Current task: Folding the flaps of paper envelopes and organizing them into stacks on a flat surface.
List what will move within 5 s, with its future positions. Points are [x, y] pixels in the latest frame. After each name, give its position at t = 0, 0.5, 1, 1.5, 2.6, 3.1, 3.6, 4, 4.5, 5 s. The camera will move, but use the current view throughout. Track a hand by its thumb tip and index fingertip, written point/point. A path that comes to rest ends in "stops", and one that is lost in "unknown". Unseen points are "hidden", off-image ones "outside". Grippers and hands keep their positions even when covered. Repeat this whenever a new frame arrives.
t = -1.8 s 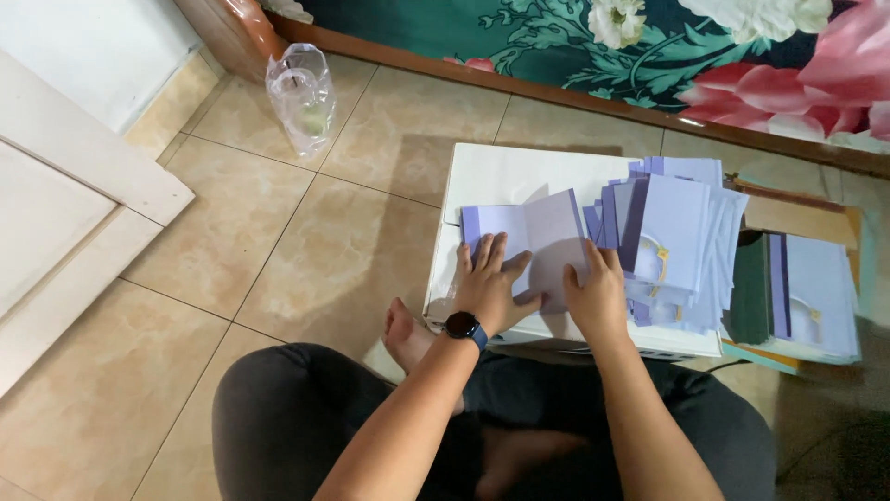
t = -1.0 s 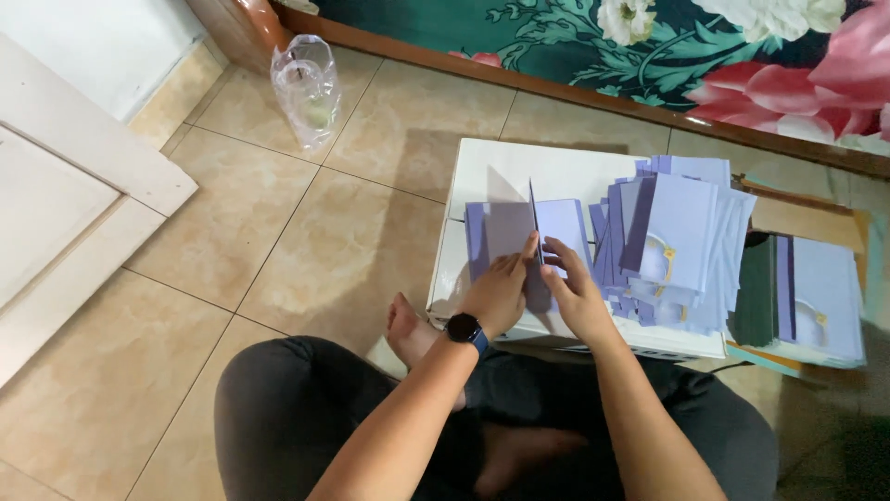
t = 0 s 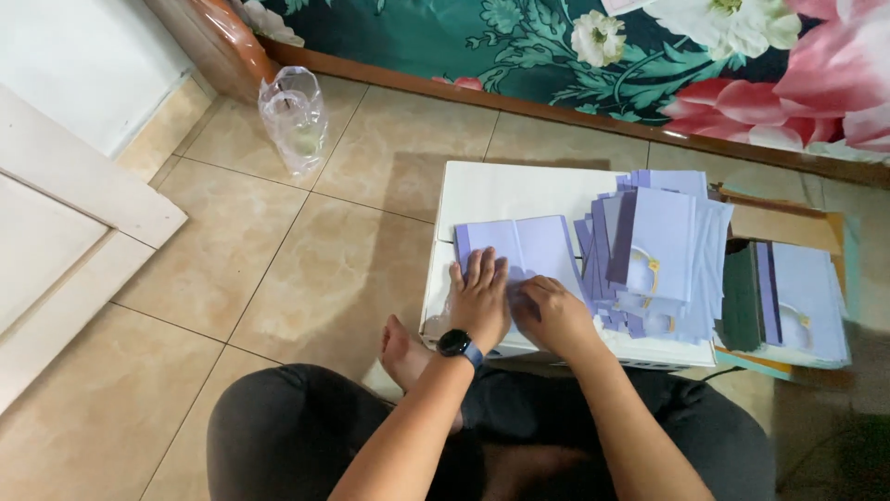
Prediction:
lavender paper envelope: [492, 267] [488, 269] [497, 270] [520, 242] [684, 249] stops
lavender paper envelope: hidden hidden hidden hidden [529, 270] [531, 268] [523, 272] [503, 272] stops
left hand: [502, 295]/[506, 261] [493, 291]/[495, 256] [498, 293]/[504, 257] [531, 283]/[508, 244] [551, 323]/[537, 274] [544, 317]/[534, 272] [533, 307]/[530, 274] [487, 270]/[476, 234] [489, 274]/[460, 237] [486, 272]/[454, 237]
right hand: [518, 315]/[520, 297] [504, 262]/[506, 228] [506, 314]/[532, 291] [551, 287]/[557, 263] [577, 288]/[590, 269] [584, 281]/[581, 254] [570, 283]/[564, 269] [530, 319]/[539, 304] [502, 314]/[544, 271] [497, 320]/[540, 273]

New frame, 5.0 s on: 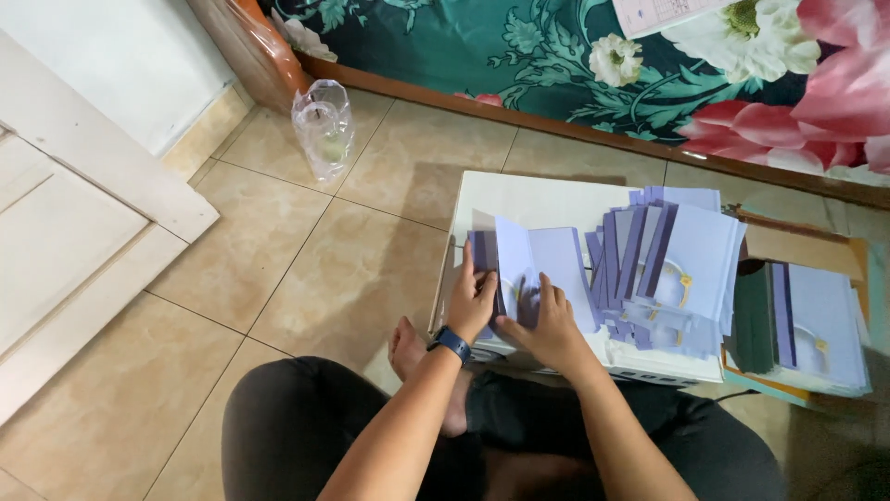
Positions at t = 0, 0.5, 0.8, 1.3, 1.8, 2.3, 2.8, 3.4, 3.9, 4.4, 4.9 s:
lavender paper envelope: [509, 273] [503, 274] [504, 272] [503, 273] [503, 276] [504, 277] [501, 276] [544, 271] [689, 245] [692, 255] [692, 255]
lavender paper envelope: hidden hidden hidden hidden hidden hidden hidden hidden [536, 281] [534, 277] [520, 264]
left hand: [492, 275]/[462, 241] [503, 297]/[513, 266] [511, 295]/[509, 263] [503, 292]/[505, 261] [510, 297]/[512, 261] [541, 319]/[534, 273] [548, 329]/[530, 286] [560, 321]/[558, 292] [550, 324]/[546, 289] [550, 318]/[538, 275] [520, 284]/[522, 273]
right hand: [501, 321]/[545, 277] [572, 308]/[575, 281] [548, 307]/[534, 270] [537, 298]/[532, 271] [534, 306]/[560, 286] [547, 293]/[543, 299] [560, 297]/[566, 281] [576, 294]/[579, 265] [687, 282]/[719, 253] [572, 295]/[591, 279] [561, 287]/[535, 288]

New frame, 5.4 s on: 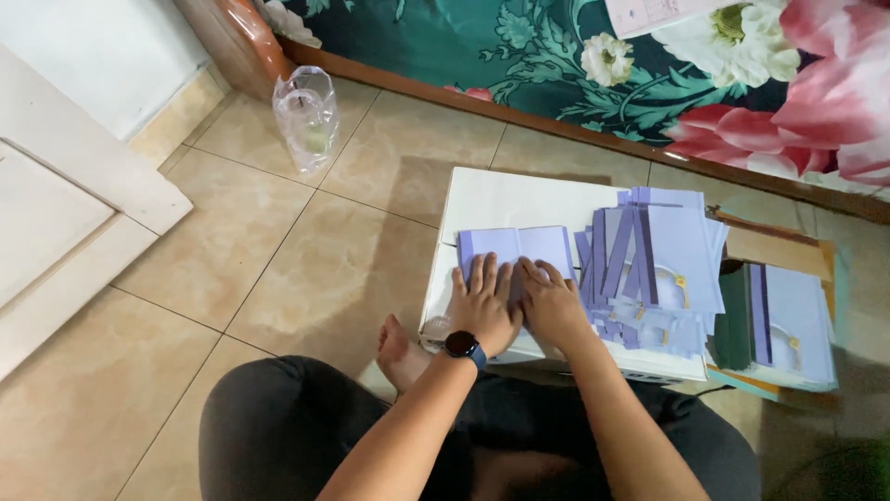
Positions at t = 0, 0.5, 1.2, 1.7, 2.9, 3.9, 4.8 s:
lavender paper envelope: [492, 276] [492, 279] [593, 239] [686, 267] [645, 259] stops
lavender paper envelope: hidden hidden hidden [535, 285] [523, 281] [532, 279] [501, 287]
left hand: [516, 305]/[509, 266] [501, 299]/[499, 260] [546, 312]/[526, 267] [549, 325]/[536, 285] [536, 326]/[530, 284] [548, 319]/[533, 277] [527, 312]/[519, 298]
right hand: [526, 298]/[519, 274] [531, 330]/[532, 315] [630, 282]/[629, 269] [659, 286]/[671, 269] [568, 305]/[569, 294] [563, 304]/[584, 290] [549, 312]/[567, 290]

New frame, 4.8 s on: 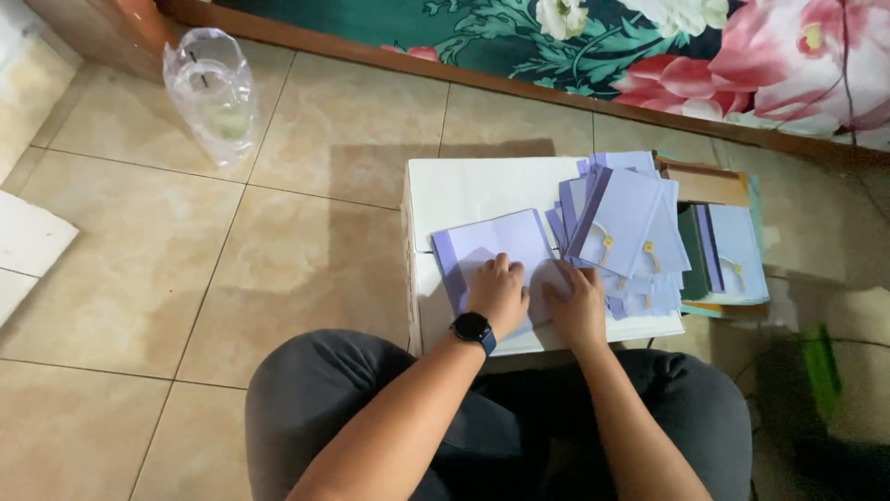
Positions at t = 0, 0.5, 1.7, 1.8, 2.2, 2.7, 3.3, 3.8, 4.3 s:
lavender paper envelope: [496, 269] [498, 274] [492, 268] [486, 274] [472, 274] [473, 271] [469, 266] [481, 271] [510, 265]
left hand: [524, 290]/[514, 276] [530, 259]/[518, 274] [483, 246]/[465, 209] [480, 255]/[483, 193] [492, 268]/[484, 231] [491, 265]/[483, 232] [492, 257]/[480, 223] [478, 234]/[450, 213] [481, 217]/[469, 215]
right hand: [544, 286]/[560, 262] [533, 306]/[533, 282] [515, 318]/[514, 290] [513, 320]/[511, 298] [502, 270]/[488, 238] [512, 318]/[511, 293] [503, 283]/[513, 278] [497, 306]/[516, 273] [532, 270]/[534, 261]

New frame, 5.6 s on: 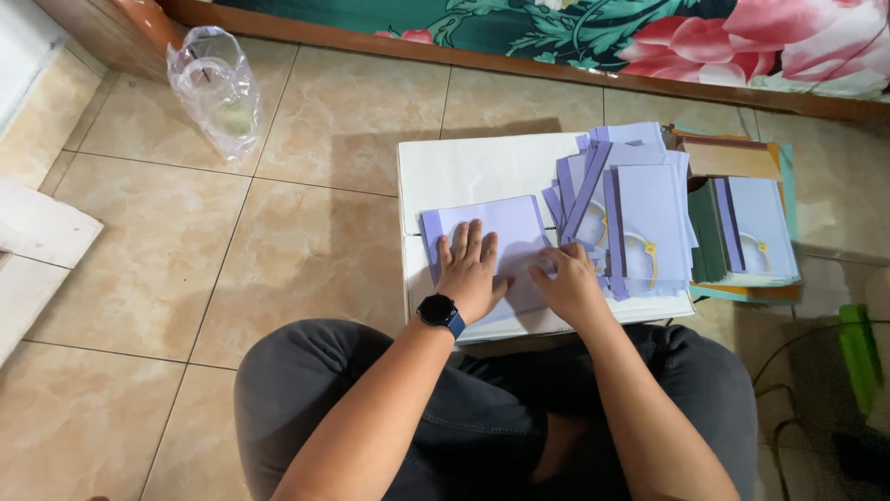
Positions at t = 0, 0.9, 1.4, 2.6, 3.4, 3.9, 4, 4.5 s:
lavender paper envelope: [488, 260] [494, 257] [481, 264] [479, 266] [455, 266] [459, 273] [461, 272] [648, 194]
left hand: [505, 279]/[490, 235] [487, 268]/[491, 232] [511, 241]/[505, 243] [489, 239]/[487, 248] [472, 244]/[471, 212] [475, 246]/[471, 212] [475, 247]/[471, 212] [504, 268]/[500, 226]
right hand: [532, 272]/[543, 257] [552, 255]/[555, 234] [515, 269]/[517, 235] [524, 269]/[517, 253] [495, 268]/[483, 235] [504, 294]/[519, 274] [499, 297]/[514, 273] [682, 241]/[692, 222]

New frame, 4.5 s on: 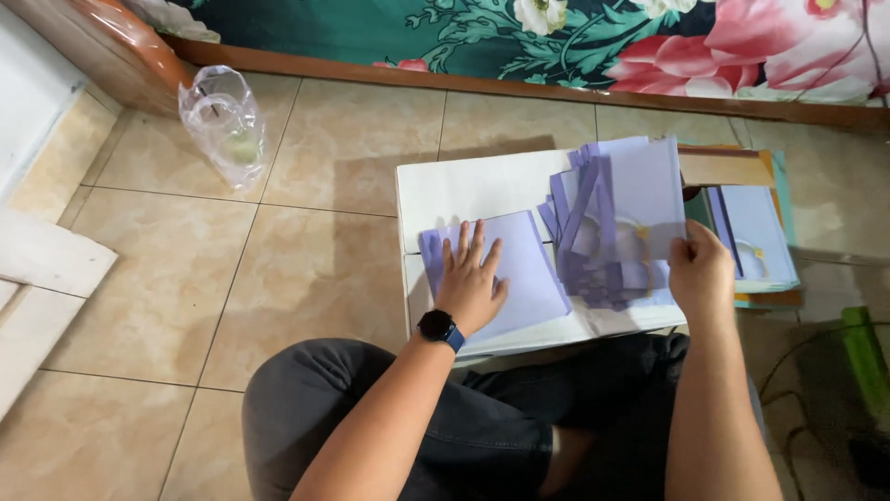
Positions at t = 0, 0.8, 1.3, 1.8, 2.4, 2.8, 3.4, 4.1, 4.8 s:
lavender paper envelope: [640, 203] [628, 221] stops
lavender paper envelope: [495, 276] [495, 276] [489, 277] [488, 276] [488, 274] [479, 274] [472, 276] [458, 289] [457, 280]
left hand: [503, 281]/[497, 240] [500, 283]/[488, 248] [495, 281]/[483, 247] [492, 278]/[482, 247] [490, 280]/[485, 255] [499, 256]/[489, 261] [503, 250]/[492, 256] [439, 250]/[413, 209] [471, 260]/[473, 230]
right hand: [678, 247]/[687, 228] [539, 289]/[552, 268] [545, 283]/[554, 260] [542, 285]/[553, 260] [538, 283]/[545, 255] [528, 287]/[517, 259] [509, 294]/[501, 267] [486, 324]/[477, 306] [483, 337]/[481, 292]

